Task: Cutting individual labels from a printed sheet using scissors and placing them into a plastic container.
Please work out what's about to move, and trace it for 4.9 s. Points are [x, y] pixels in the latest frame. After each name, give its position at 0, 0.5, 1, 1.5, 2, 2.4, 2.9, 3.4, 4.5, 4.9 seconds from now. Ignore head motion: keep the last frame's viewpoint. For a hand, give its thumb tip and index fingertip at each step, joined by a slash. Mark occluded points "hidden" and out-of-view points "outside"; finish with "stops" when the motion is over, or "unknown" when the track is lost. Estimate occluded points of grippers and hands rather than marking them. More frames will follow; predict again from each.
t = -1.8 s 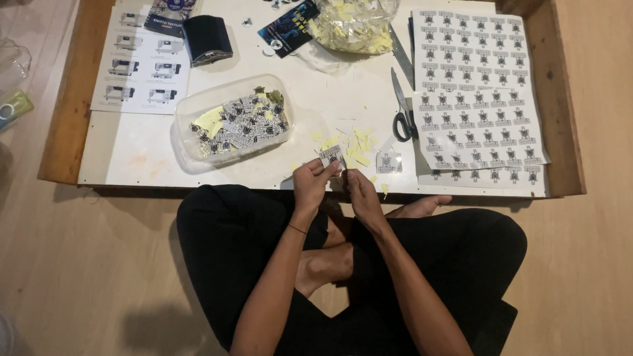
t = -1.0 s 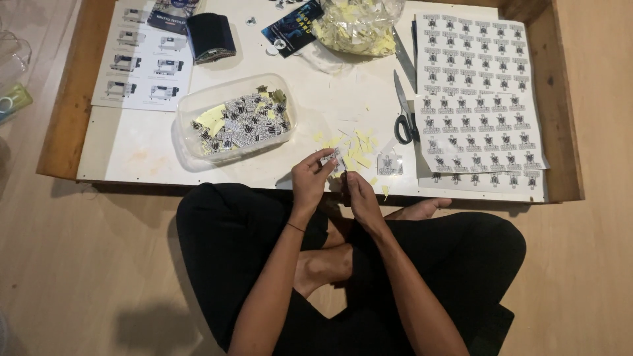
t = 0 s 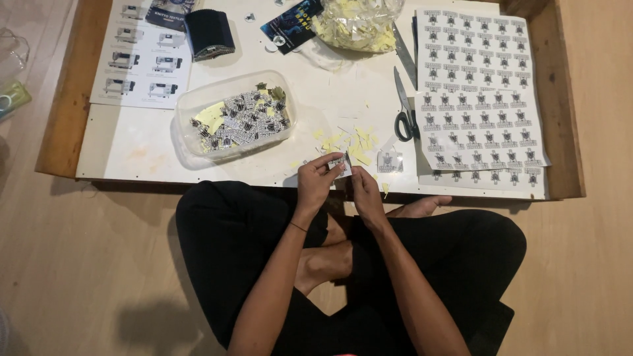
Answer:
small black thread snips: [349, 165] [356, 169] [378, 162] [375, 161] [345, 169] stops
small printed label: [340, 166] [337, 161] [353, 172] [348, 159] [339, 151] [340, 151] [340, 151] [334, 151] stops
left hand: [344, 165]/[342, 154] [341, 164]/[330, 144] [353, 176]/[349, 162] [341, 168]/[339, 159] [331, 159]/[325, 151] [333, 159]/[325, 151] [333, 160]/[327, 153] [328, 159]/[327, 154] [333, 161]/[331, 154] [329, 159]/[326, 150]
right hand: [355, 171]/[342, 180] [343, 175]/[344, 180] [362, 163]/[362, 165] [365, 159]/[359, 165] [351, 172]/[340, 171] stops

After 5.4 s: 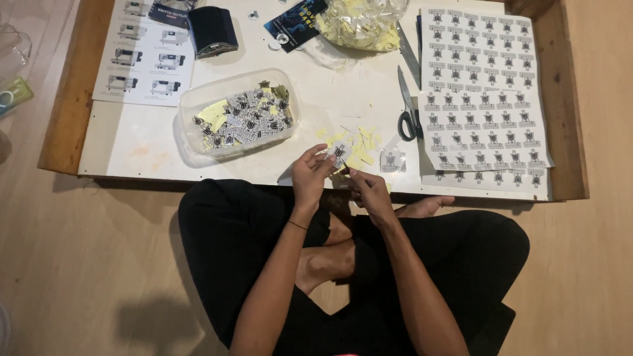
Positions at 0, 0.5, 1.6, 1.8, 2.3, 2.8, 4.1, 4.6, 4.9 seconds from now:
small printed label: [339, 152] [344, 162] [340, 156] [341, 156] [341, 156] [339, 155] [341, 164] stops
left hand: [335, 156]/[327, 146] [349, 169]/[340, 151] [340, 164]/[334, 154] [341, 164]/[335, 156] [343, 163]/[330, 157] [342, 162]/[332, 144] [339, 161]/[336, 148] [336, 157]/[333, 153] [336, 155]/[333, 153]
right hand: [353, 171]/[345, 168] [358, 168]/[354, 185] [358, 169]/[349, 172] [357, 171]/[348, 169] [358, 170]/[350, 167] [358, 170]/[351, 166] [358, 172]/[348, 173] stops

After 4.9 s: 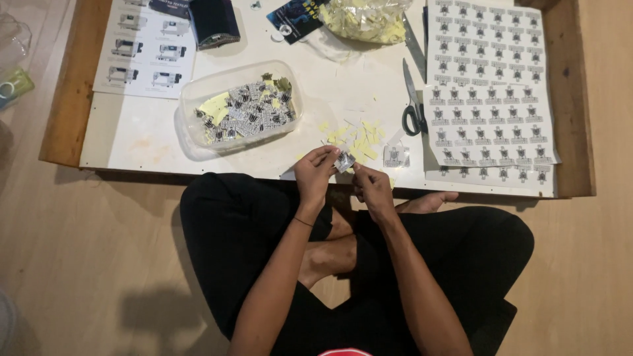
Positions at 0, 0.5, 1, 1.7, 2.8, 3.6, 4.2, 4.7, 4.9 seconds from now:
small printed label: [344, 161] [346, 159] [348, 161] [350, 162] [352, 166] [346, 154] [338, 149] stops

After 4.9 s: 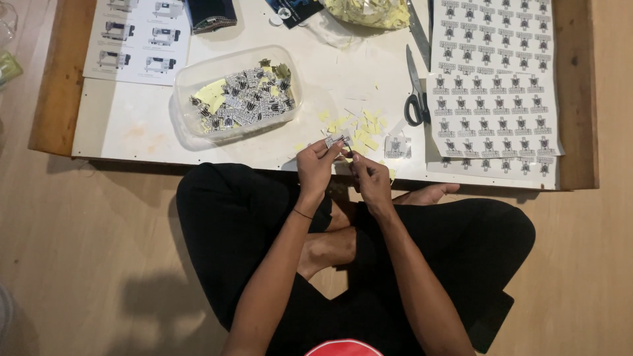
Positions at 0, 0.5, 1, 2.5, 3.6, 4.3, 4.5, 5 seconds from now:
small black thread snips: [352, 154] [372, 154] [374, 153] [347, 157] stops
small printed label: [338, 140] [344, 149] [352, 147] [341, 138] stops
left hand: [340, 143]/[337, 139] [348, 154]/[342, 146] [347, 150]/[339, 143] [334, 143]/[332, 138] stops
right hand: [358, 157]/[347, 157] [360, 154]/[358, 156] [360, 153]/[359, 154] [352, 157]/[346, 152] [354, 158]/[347, 154] stops

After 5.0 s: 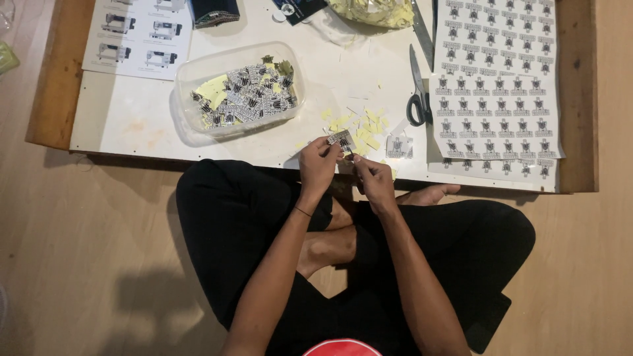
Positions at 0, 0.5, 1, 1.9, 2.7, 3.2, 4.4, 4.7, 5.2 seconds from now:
small black thread snips: [352, 158] [372, 155] [379, 158] [353, 158] [354, 160] [356, 156] [353, 154] [354, 154] [353, 164]
small printed label: [341, 140] [352, 152] [367, 146] [354, 140] [353, 138] [353, 133] [350, 137] [351, 138] [345, 137]
left hand: [335, 146]/[337, 139] [345, 150]/[347, 143] [352, 152]/[353, 151] [340, 145]/[343, 146] [340, 145]/[342, 145] [341, 143]/[343, 142] [344, 152]/[344, 150] stops
right hand: [358, 158]/[349, 159] [363, 153]/[361, 154] [365, 152]/[365, 154] [358, 155]/[352, 176] [358, 156]/[347, 167] [362, 152]/[355, 177] [358, 153]/[349, 180] [359, 153]/[350, 179] [360, 155]/[348, 162]

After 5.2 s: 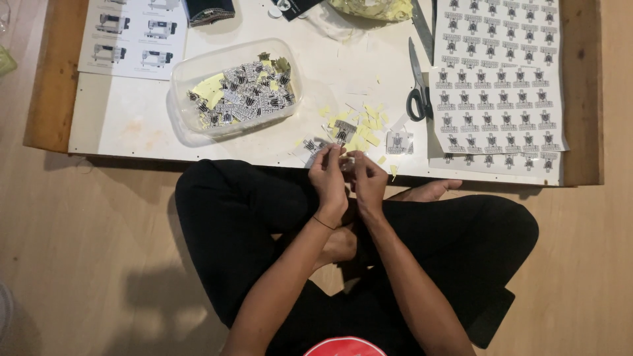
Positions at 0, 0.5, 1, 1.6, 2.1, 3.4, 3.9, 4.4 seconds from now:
small black thread snips: [351, 160] [376, 152] [359, 154] [357, 156] [357, 154] [357, 152] [358, 155] [375, 154]
small printed label: [342, 133] [354, 144] [343, 136] [347, 140] [348, 140] [348, 142] [345, 142] [355, 147]
left hand: [338, 146]/[336, 145] [354, 148]/[347, 142] [344, 141]/[342, 141] [348, 143]/[346, 144] [348, 145]/[345, 144] [350, 146]/[346, 150] [346, 145]/[343, 146] [351, 145]/[343, 141]
right hand: [358, 150]/[346, 158] [361, 151]/[363, 149] [367, 148]/[367, 174] [366, 151]/[359, 173] [365, 153]/[353, 172] [364, 150]/[356, 176] [363, 153]/[354, 174] [364, 151]/[361, 153]

